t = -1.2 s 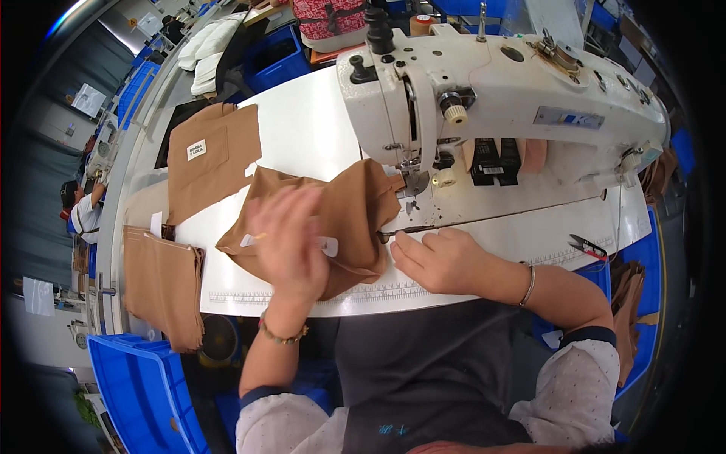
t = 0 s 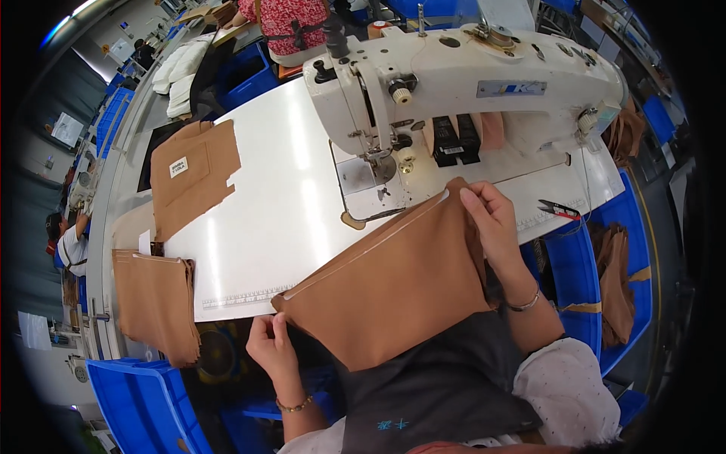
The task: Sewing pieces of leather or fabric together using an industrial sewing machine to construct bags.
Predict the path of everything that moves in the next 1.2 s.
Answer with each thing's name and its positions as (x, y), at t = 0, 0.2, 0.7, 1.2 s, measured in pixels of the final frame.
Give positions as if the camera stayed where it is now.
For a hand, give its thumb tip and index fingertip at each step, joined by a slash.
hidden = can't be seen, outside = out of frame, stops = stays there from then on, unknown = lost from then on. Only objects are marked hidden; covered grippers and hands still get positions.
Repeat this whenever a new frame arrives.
brown sewn fabric bag piece: (391, 284) (392, 314) (394, 321) (370, 243)
left hand: (285, 314)/(274, 315) (309, 332)/(315, 325) (255, 338)/(279, 341) (297, 234)/(275, 215)
right hand: (463, 193)/(457, 196) (467, 255)/(463, 245) (506, 284)/(492, 281) (436, 261)/(442, 228)

